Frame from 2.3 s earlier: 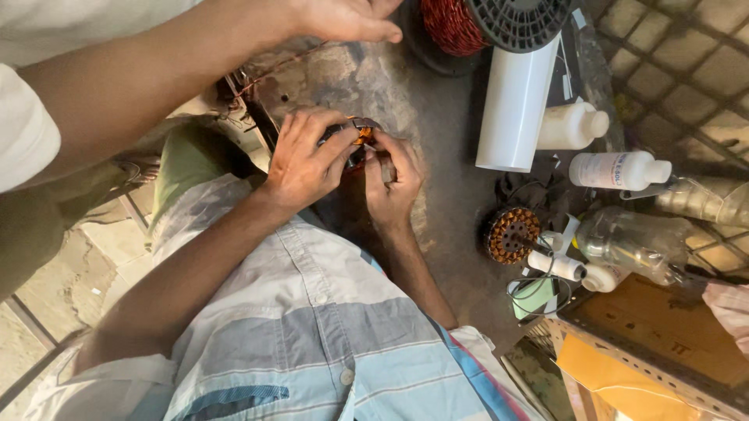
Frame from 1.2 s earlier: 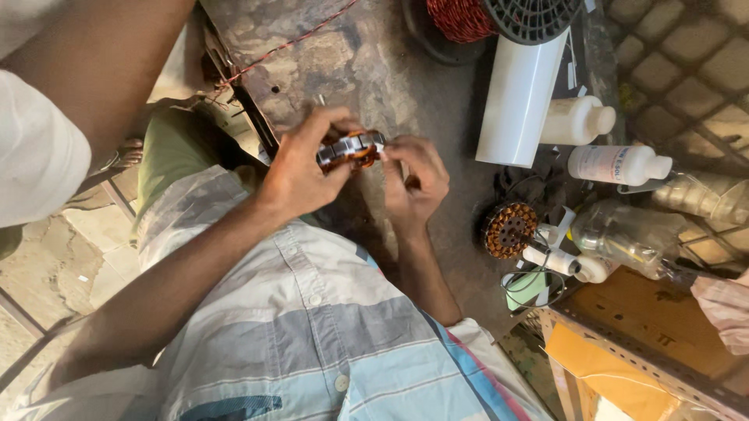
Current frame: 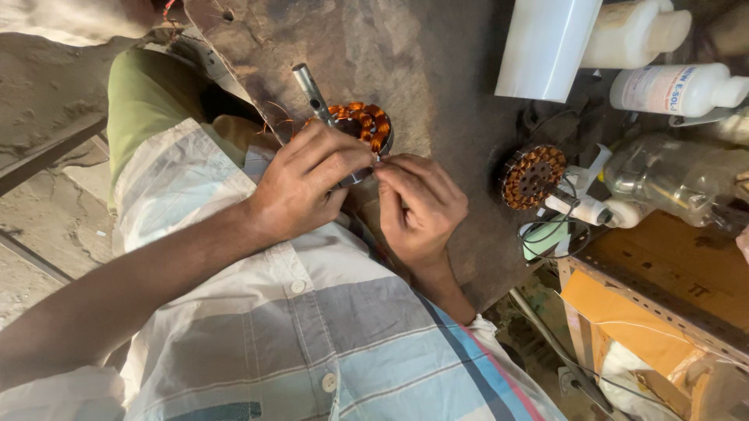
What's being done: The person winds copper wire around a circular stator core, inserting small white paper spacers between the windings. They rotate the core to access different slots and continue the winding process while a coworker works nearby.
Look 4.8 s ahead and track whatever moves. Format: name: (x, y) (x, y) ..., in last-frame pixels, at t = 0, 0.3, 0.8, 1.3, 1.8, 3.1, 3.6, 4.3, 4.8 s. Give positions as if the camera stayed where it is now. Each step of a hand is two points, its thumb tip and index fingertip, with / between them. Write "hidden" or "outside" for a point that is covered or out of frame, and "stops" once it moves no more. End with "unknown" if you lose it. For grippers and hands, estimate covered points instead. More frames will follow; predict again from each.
small white paper spacer: (376, 164) (380, 163) (390, 151) (384, 149) (389, 151) (383, 158) (382, 147) (388, 147) (384, 133)
left hand: (344, 177)/(367, 159) (354, 175)/(370, 166) (358, 165)/(371, 160) (356, 166)/(376, 160) (358, 165)/(371, 159) (356, 163)/(375, 158) (362, 157)/(381, 151) (359, 150)/(382, 136) (351, 144)/(371, 138)
right hand: (384, 169)/(381, 163) (393, 168)/(390, 158) (394, 156)/(402, 152) (389, 157)/(393, 151) (394, 156)/(401, 154) (389, 168)/(391, 164) (389, 155)/(394, 147) (390, 145)/(398, 148) (389, 128)/(392, 131)

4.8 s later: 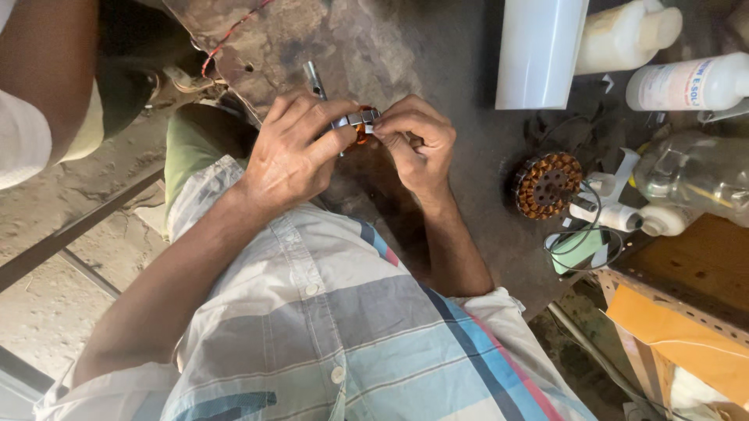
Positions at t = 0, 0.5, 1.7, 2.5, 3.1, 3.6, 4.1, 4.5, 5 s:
small white paper spacer: (369, 129) (370, 130) (368, 134) (366, 135) (367, 135) (366, 136) (364, 136) (364, 147) (364, 153)
right hand: (373, 124)/(376, 126) (375, 131)/(379, 131) (373, 140)/(375, 138) (369, 144)/(373, 138) (369, 141)/(374, 139) (369, 141)/(374, 140) (375, 141)/(370, 140) (363, 153)/(372, 137) (362, 155)/(375, 138)

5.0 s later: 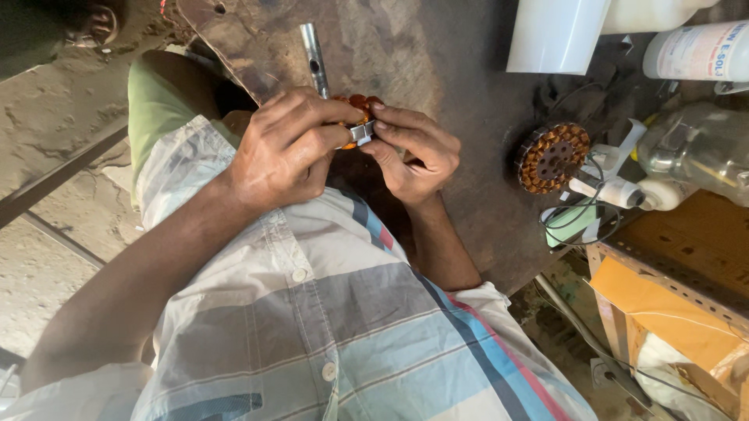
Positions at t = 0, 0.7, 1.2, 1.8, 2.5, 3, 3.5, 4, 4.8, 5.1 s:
copper-wound stator core with metal shaft: (342, 125) (343, 128) (331, 119) (331, 97) (334, 97) (341, 73) (339, 83) (329, 79) (354, 72) (370, 36)
left hand: (341, 132)/(344, 130) (343, 137)/(345, 137) (344, 144)/(344, 114) (334, 105)/(338, 59) (350, 93)/(366, 25) (321, 68)/outside (294, 71)/outside (270, 69)/outside (310, 117)/(300, 27) (318, 126)/(322, 64)
right hand: (361, 143)/(376, 123) (360, 137)/(378, 131) (359, 128)/(371, 110) (384, 78)/(374, 59) (485, 53)/(486, 27) (484, 39)/(485, 22) (471, 45)/(469, 28) (458, 45)/(456, 30) (385, 56)/(393, 14) (407, 14)/outside

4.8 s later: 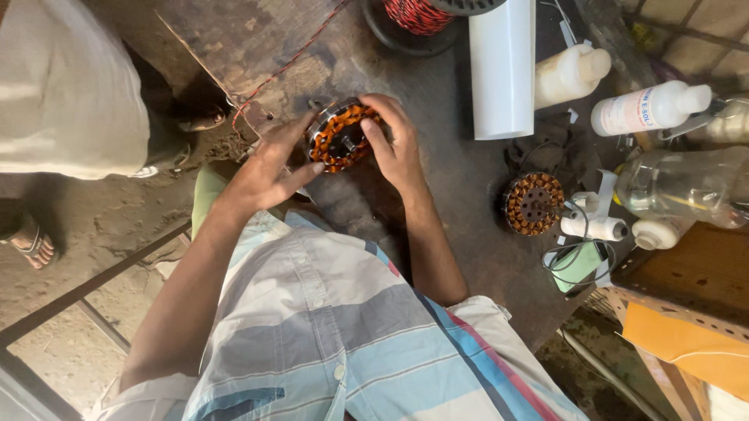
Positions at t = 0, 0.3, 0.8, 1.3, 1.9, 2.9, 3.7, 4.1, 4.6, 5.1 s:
copper-wound stator core with metal shaft: (343, 137) (357, 119) (359, 116) (358, 114) (352, 134) (315, 161) (336, 160) (325, 180) (324, 170) (326, 170)
small white paper spacer: hidden hidden hidden hidden hidden hidden hidden (342, 91) (372, 155) (392, 179)
left hand: (315, 170)/(306, 113) (321, 177)/(322, 136) (330, 171)/(319, 149) (317, 161)/(316, 142) (303, 150)/(310, 97) (304, 137)/(302, 117) (322, 141)/(302, 101) (322, 164)/(318, 134) (334, 167)/(331, 134) (339, 163)/(330, 136)
right hand: (363, 124)/(365, 99) (380, 102)/(383, 82) (382, 100)/(384, 81) (382, 97)/(384, 78) (376, 119)/(382, 96) (276, 34)/outside (304, 68)/(295, 56) (341, 93)/(337, 86) (379, 151)/(378, 149) (391, 178)/(402, 174)

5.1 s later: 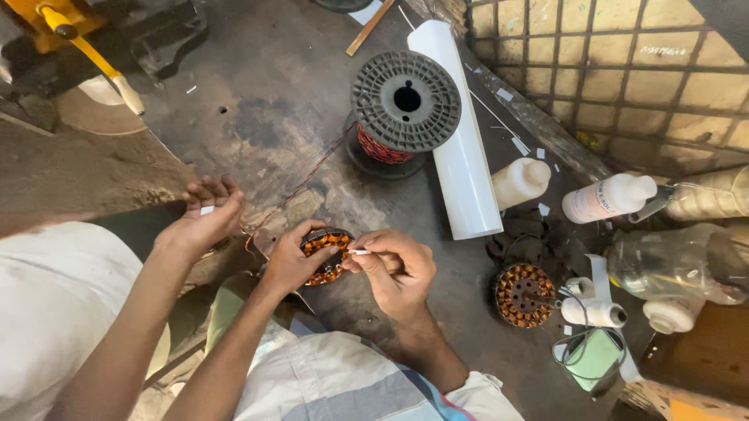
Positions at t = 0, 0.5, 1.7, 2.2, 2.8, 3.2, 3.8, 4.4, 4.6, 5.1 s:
copper-wound stator core with metal shaft: (324, 256) (326, 248) (325, 248) (326, 246) (327, 245) (326, 243) (323, 241) (321, 239) (325, 244) (329, 244)
small white paper spacer: (360, 251) (387, 210) (342, 246) (344, 251) (345, 248) (346, 246) (341, 240) (339, 239) (344, 244) (345, 244)
left hand: (334, 249)/(326, 229) (328, 240)/(317, 224) (326, 250)/(318, 239) (327, 250)/(323, 240) (327, 259)/(328, 243) (330, 258)/(331, 241) (329, 252)/(329, 242) (326, 248)/(326, 242) (325, 248)/(325, 245) (330, 253)/(330, 247)
right hand: (360, 251)/(367, 247) (385, 216)/(389, 204) (339, 247)/(339, 235) (342, 251)/(340, 239) (348, 247)/(349, 246) (350, 245)/(349, 242) (345, 243)/(342, 237) (341, 242)/(339, 235) (344, 245)/(349, 235) (343, 241)/(353, 234)

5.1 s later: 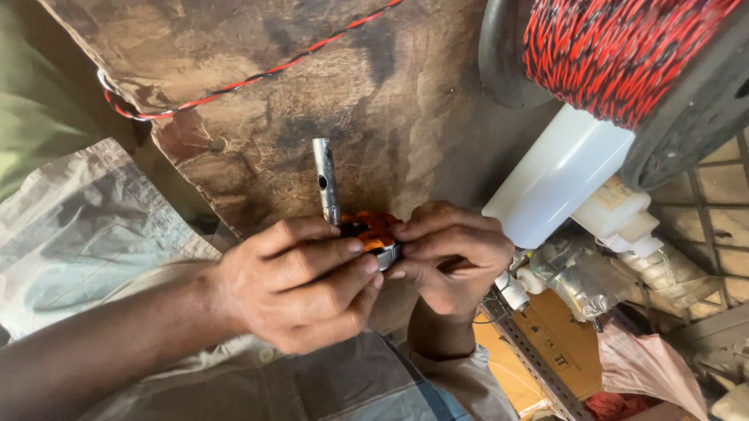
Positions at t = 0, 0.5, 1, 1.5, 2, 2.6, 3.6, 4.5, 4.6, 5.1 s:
copper-wound stator core with metal shaft: (355, 242) (365, 275) (330, 280) hidden hidden hidden (373, 255) (429, 278) (422, 266) (361, 238)
left hand: (355, 280)/(366, 282) (363, 286)/(380, 288) (320, 417)/(226, 365) unknown
right hand: (388, 261)/(407, 245) (388, 262)/(399, 237) (368, 187)/(387, 165) (355, 212)/(389, 160) (159, 224)/(219, 96) (310, 185)/(355, 109) (403, 322)/(414, 279) unknown

